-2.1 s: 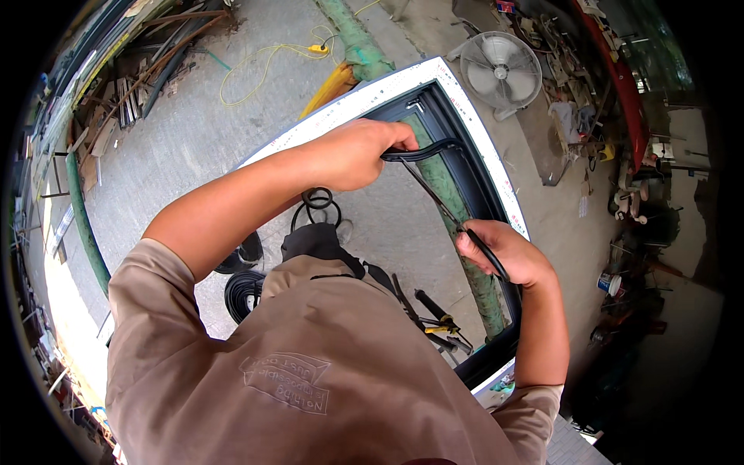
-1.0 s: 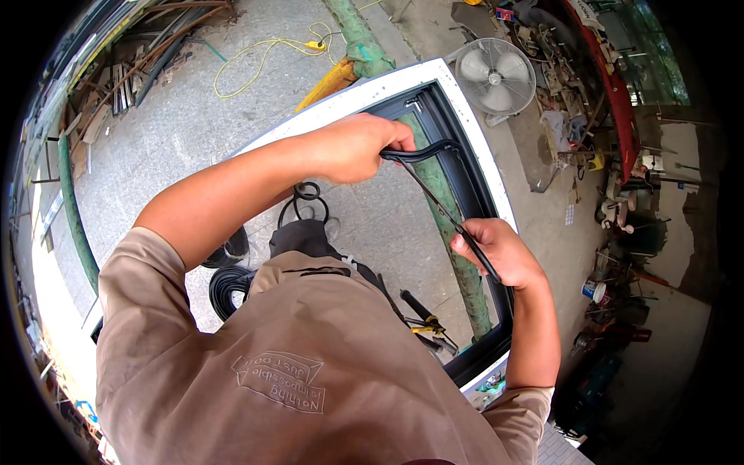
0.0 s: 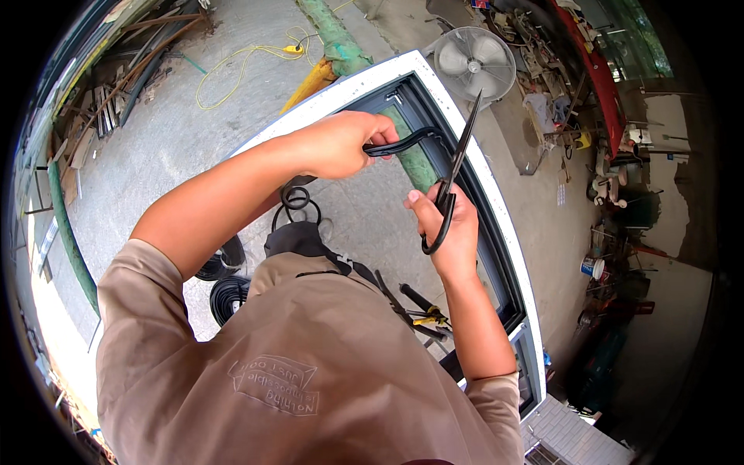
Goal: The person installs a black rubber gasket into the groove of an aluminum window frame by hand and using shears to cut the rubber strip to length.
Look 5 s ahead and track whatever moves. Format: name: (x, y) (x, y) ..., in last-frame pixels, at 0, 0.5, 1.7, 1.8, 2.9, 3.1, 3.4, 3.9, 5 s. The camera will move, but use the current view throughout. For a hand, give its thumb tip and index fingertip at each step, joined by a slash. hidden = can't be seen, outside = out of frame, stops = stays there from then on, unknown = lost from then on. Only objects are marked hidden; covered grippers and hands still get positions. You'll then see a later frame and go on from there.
black rubber gasket strip: (398, 145) (399, 149) (381, 132) (379, 135) (407, 106) stops
black-handled metal shears: (450, 180) (430, 158) (518, 327) (518, 328) (530, 321) stops
left hand: (367, 162)/(390, 148) (368, 167)/(391, 149) (353, 149)/(377, 131) (355, 150)/(379, 132) (397, 112)/(398, 99) (398, 109)/(399, 97) (400, 108)/(401, 97) (404, 106)/(404, 97) (402, 113)/(402, 98)
right hand: (409, 196)/(425, 206) (386, 159)/(400, 167) (509, 339)/(523, 337) (508, 341)/(521, 338) (425, 124)/(454, 98) (423, 123)/(453, 103) (416, 121)/(451, 118) (413, 114)/(450, 114) (419, 124)/(452, 115)

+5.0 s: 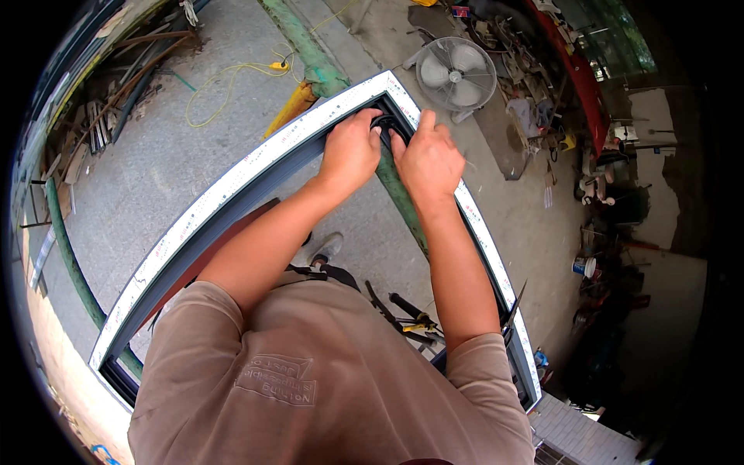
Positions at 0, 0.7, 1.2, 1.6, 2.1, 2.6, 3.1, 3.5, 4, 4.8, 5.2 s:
black rubber gasket strip: (382, 121) (362, 139) (365, 125) (367, 120) (367, 117) (367, 119) (371, 117) (370, 118) stops
left hand: (378, 129)/(377, 115) (352, 166)/(352, 144) (358, 142)/(353, 123) (361, 137)/(356, 120) (362, 133)/(357, 114) (362, 133)/(359, 115) (365, 135)/(361, 115) (365, 134)/(361, 114) (369, 132)/(365, 110) (367, 126)/(360, 107) (361, 132)/(356, 113)
right hand: (395, 138)/(425, 128) (394, 139)/(425, 130) (392, 128)/(425, 127) (392, 126)/(422, 128) (387, 122)/(416, 127) (378, 123)/(409, 114) (385, 123)/(408, 113) (380, 118)/(408, 113) stops

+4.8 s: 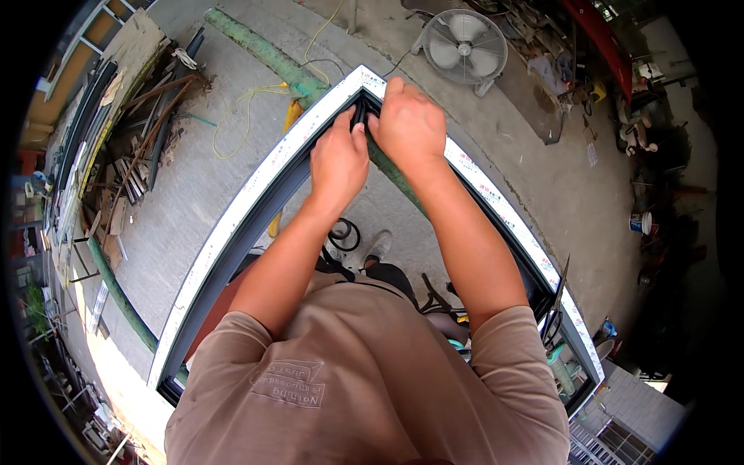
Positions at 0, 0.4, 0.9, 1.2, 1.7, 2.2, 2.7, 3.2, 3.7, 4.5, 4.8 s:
black rubber gasket strip: (359, 114) (357, 115) (361, 113) (363, 113) (362, 111) (360, 110) (360, 109) (338, 205) (322, 161) (316, 159) (313, 152)
left hand: (359, 126)/(350, 108) (356, 133)/(349, 115) (359, 126)/(351, 107) (363, 128)/(355, 112) (359, 125)/(353, 107) (356, 124)/(351, 106) (356, 123)/(351, 107) (348, 124)/(344, 108) (323, 154)/(321, 125) (340, 110)/(310, 100) (339, 108)/(308, 98)
right hand: (374, 118)/(396, 101) (373, 117)/(394, 100) (372, 116)/(396, 101) (375, 117)/(397, 102) (375, 115)/(399, 102) (382, 120)/(402, 98) (381, 121)/(400, 96) (346, 181)/(334, 175) (314, 168)/(313, 184) (324, 134)/(325, 122) (324, 133)/(327, 120)

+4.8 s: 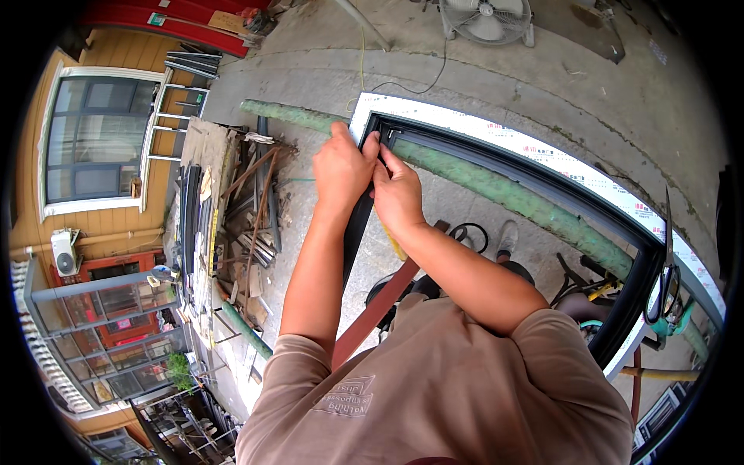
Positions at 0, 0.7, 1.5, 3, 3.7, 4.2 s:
black rubber gasket strip: (373, 181) (374, 174) (378, 160) (368, 147) (365, 145) (364, 135)
left hand: (374, 135)/(345, 140) (372, 133)/(344, 144) (371, 129)/(343, 140) (363, 119)/(336, 126) stops
right hand: (373, 162)/(375, 148) (372, 162)/(380, 138) (367, 162)/(376, 135) (361, 149)/(366, 142) (364, 144)/(370, 137) (364, 141)/(370, 130)

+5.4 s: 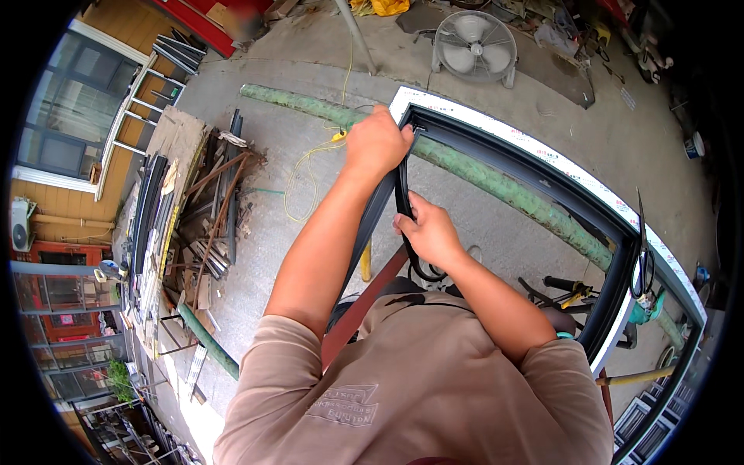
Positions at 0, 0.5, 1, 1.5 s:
black rubber gasket strip: (402, 195) (388, 206) (377, 206) (375, 205)
left hand: (408, 128)/(380, 122) (402, 145)/(372, 109) (392, 150)/(369, 112) (391, 152)/(367, 111)
right hand: (396, 219)/(398, 203) (378, 214)/(389, 187) (374, 217)/(382, 193) (368, 216)/(376, 194)

